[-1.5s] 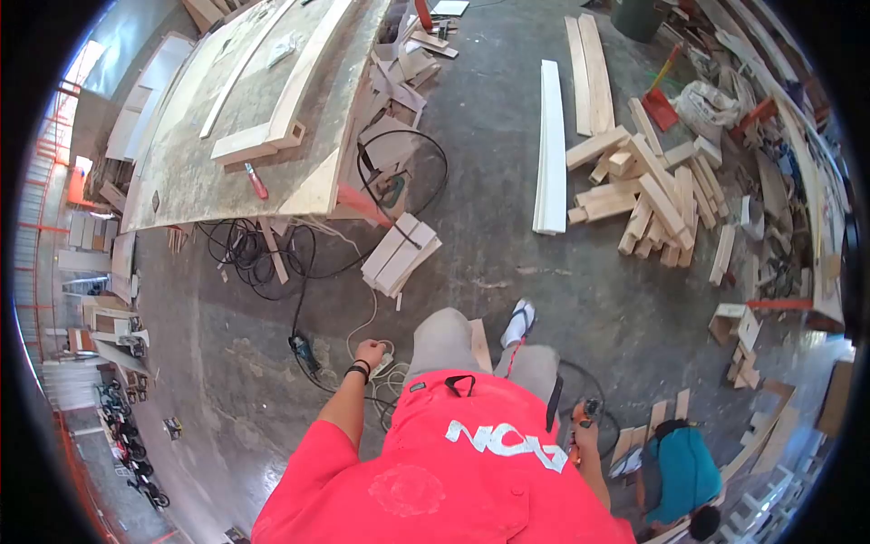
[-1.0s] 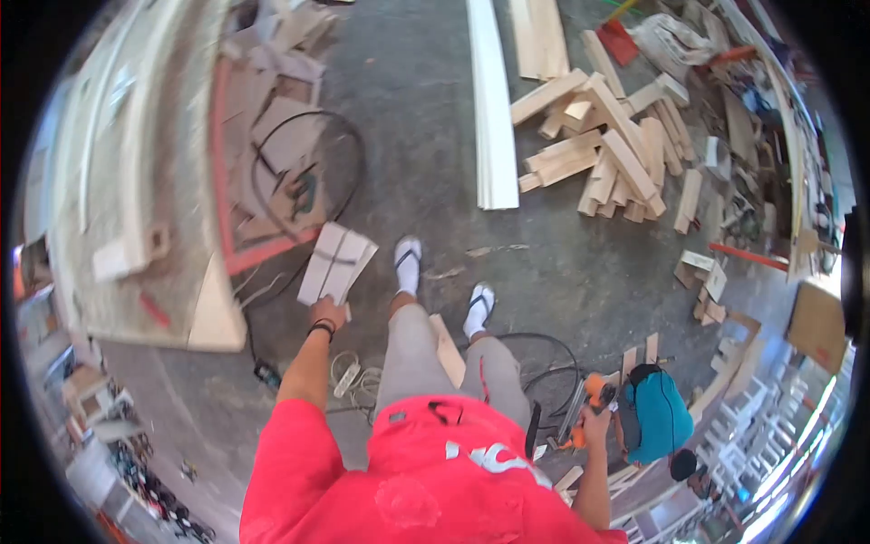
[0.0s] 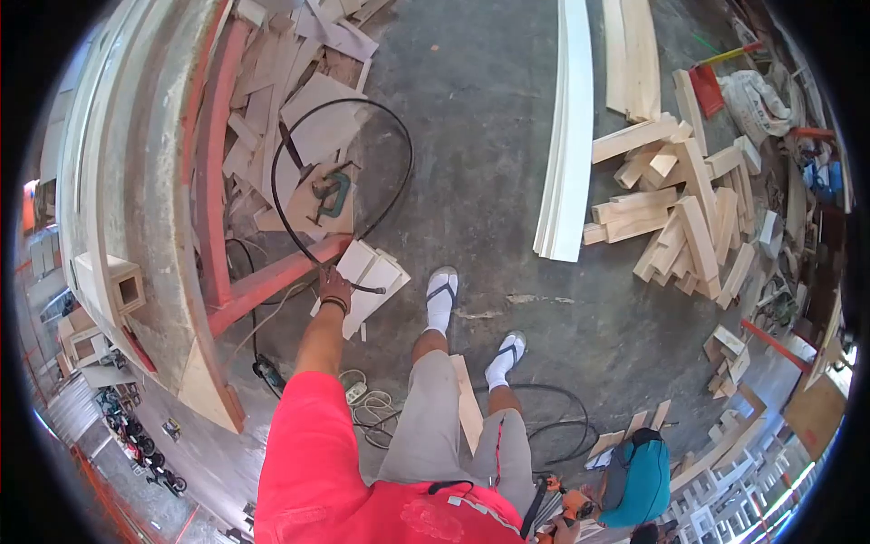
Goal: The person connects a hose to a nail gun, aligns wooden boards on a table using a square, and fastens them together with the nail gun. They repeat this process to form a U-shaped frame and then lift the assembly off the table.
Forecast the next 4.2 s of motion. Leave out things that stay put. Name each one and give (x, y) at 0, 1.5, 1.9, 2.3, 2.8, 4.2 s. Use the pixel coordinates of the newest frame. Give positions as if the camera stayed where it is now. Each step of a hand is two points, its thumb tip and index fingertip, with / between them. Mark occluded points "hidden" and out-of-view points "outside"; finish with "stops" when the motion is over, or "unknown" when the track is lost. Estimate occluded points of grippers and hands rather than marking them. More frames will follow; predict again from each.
black air hose: (292, 231) (218, 20) (166, 16) outside hidden outside

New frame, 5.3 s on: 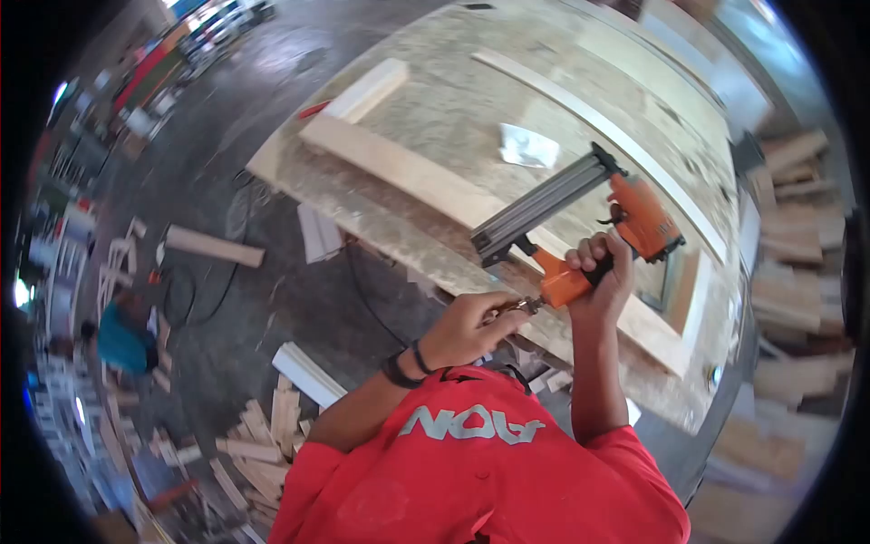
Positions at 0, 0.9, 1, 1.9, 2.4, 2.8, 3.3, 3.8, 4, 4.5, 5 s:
orange pneumatic nail gun: (591, 228) (662, 345) (660, 350) (640, 357) (626, 350) (599, 316) (564, 289) (569, 298) (569, 303) (600, 303) (587, 303)
black air hose: (442, 356) (530, 376) (544, 376) (521, 378) (481, 381) (477, 370) (491, 350) (497, 352) (496, 353) (496, 370) (489, 382)
silver strip of nails: (492, 270) (492, 270) (492, 270) (492, 270) (484, 278) (489, 257) (535, 261) (548, 270) (550, 275) (589, 277) hidden
left hand: (525, 316)/(526, 313) (504, 288)/(510, 280) (506, 294)/(511, 286) (505, 302)/(503, 294) (471, 276)/(480, 266) (486, 251)/(485, 249) (539, 254)/(536, 250) (553, 272)/(551, 262) (558, 288)/(556, 262) (461, 314)/(461, 311) (487, 310)/(476, 309)
right hand: (613, 232)/(609, 246) (676, 354)/(671, 362) (676, 354)/(671, 360) (662, 359)/(656, 367) (657, 356)/(651, 366) (619, 316)/(616, 322) (574, 291)/(573, 293) (578, 299)/(578, 300) (577, 304)/(578, 305) (628, 308)/(626, 296) (611, 303)/(607, 309)

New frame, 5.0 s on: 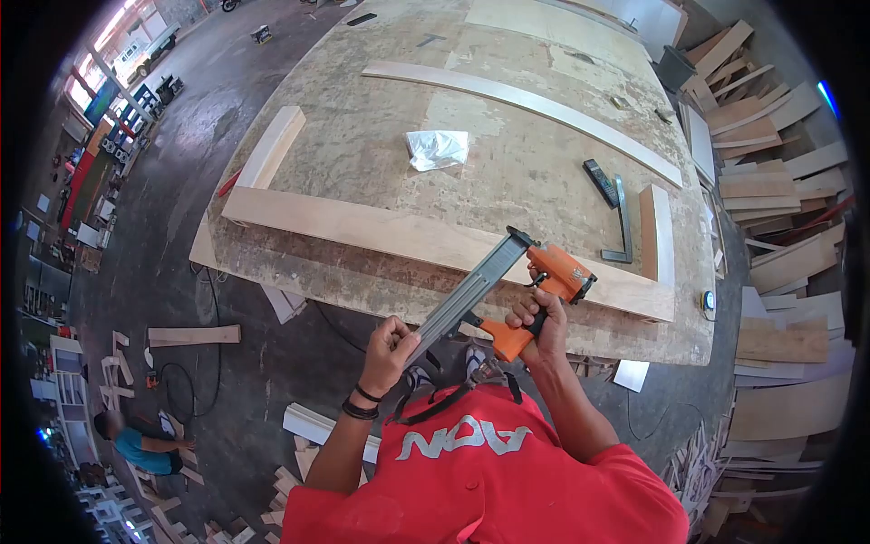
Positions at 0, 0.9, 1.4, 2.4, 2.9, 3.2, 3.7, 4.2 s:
orange pneumatic nail gun: (523, 292) (692, 343) (704, 271) (679, 296) hidden hidden hidden hidden
black air hose: (438, 405) (554, 415) (605, 376) (397, 305) stops
left hand: (417, 337)/(407, 339) (361, 312)/(366, 312) (499, 351)/(497, 350) (401, 447)/(402, 447) (294, 445)/(297, 445) (314, 469)/(313, 468) (225, 429)/(228, 428) (142, 369)/(145, 369)
right hand: (541, 289)/(539, 297) (708, 335)/(701, 343) (707, 275)/(713, 274) (704, 285)/(710, 279) (399, 235)/(392, 218) (233, 210)/(228, 200) (148, 262)/(145, 256) (144, 257)/(146, 247)

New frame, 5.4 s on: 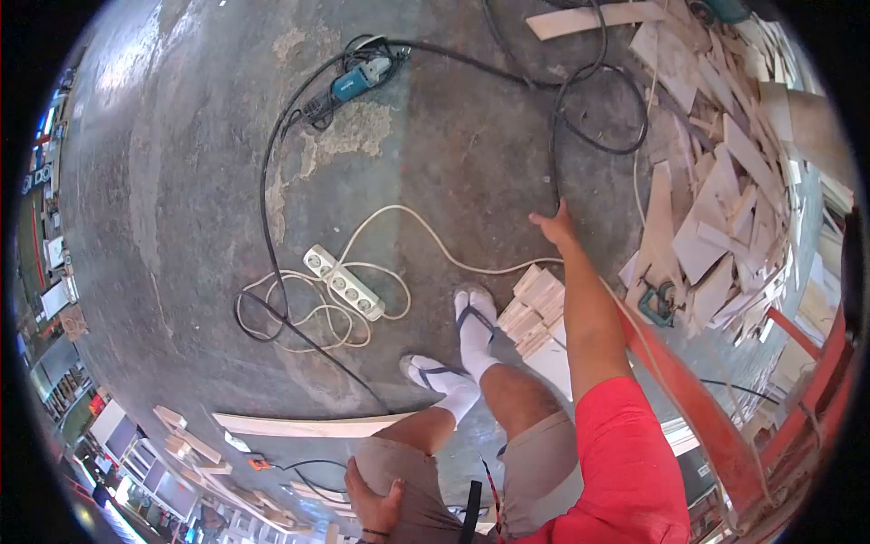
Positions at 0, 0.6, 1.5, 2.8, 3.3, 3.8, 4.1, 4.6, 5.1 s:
black air hose: (555, 190) outside outside (676, 399) stops
left hand: (401, 483)/(351, 461) (412, 530)/(385, 508) outside (686, 517)/(685, 507) (726, 469)/(724, 469) (783, 465)/(784, 460) (768, 445)/(766, 439) (761, 441)/(756, 440) (769, 467)/(767, 467)
right hand: (531, 216)/(560, 204) outside outside outside outside (712, 537)/(712, 534) (760, 498)/(760, 497) unknown

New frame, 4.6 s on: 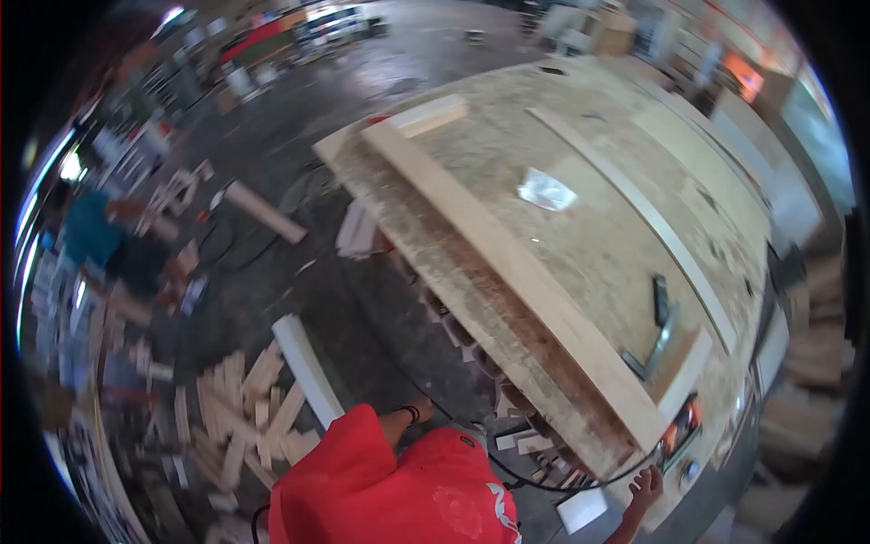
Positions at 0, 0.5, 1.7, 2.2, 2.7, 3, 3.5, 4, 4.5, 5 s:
left hand: (433, 411)/(428, 410) (424, 454)/(420, 451) (611, 385)/(612, 379) (642, 435)/(667, 407) (624, 439)/(651, 409) (624, 441)/(651, 408) (624, 444)/(655, 406) (629, 445)/(662, 409) (631, 450)/(658, 405) (628, 449)/(652, 407)
right hand: (648, 470)/(650, 464) (665, 428)/(671, 420) (662, 430)/(659, 427) (666, 425)/(665, 422) (661, 428)/(664, 425) (663, 426)/(666, 427) (668, 430)/(669, 432) (695, 423)/(706, 388) (662, 428)/(674, 400) (649, 445)/(671, 426)

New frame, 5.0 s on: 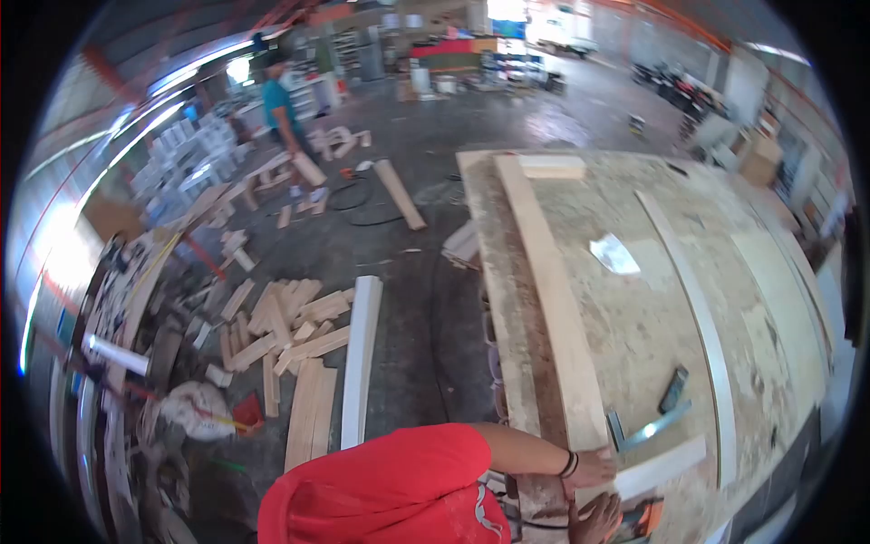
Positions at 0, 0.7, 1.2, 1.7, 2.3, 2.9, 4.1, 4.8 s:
steel try square: (646, 432) (646, 432) (646, 432) (646, 432) (649, 429) (643, 438) (644, 455) (645, 455)
left hand: (563, 501)/(610, 477) (574, 496)/(619, 475) (573, 495)/(620, 474) (610, 478)/(633, 453) (616, 430)/(619, 424) (619, 439)/(625, 431) (611, 452)/(614, 451) (613, 452)/(616, 451)
right hand: (581, 501)/(612, 493) (653, 467)/(679, 472) (661, 451)/(686, 459) (619, 509)/(636, 507) (595, 512)/(610, 510) (594, 517)/(604, 521) (612, 499)/(620, 503) (615, 496)/(625, 501)

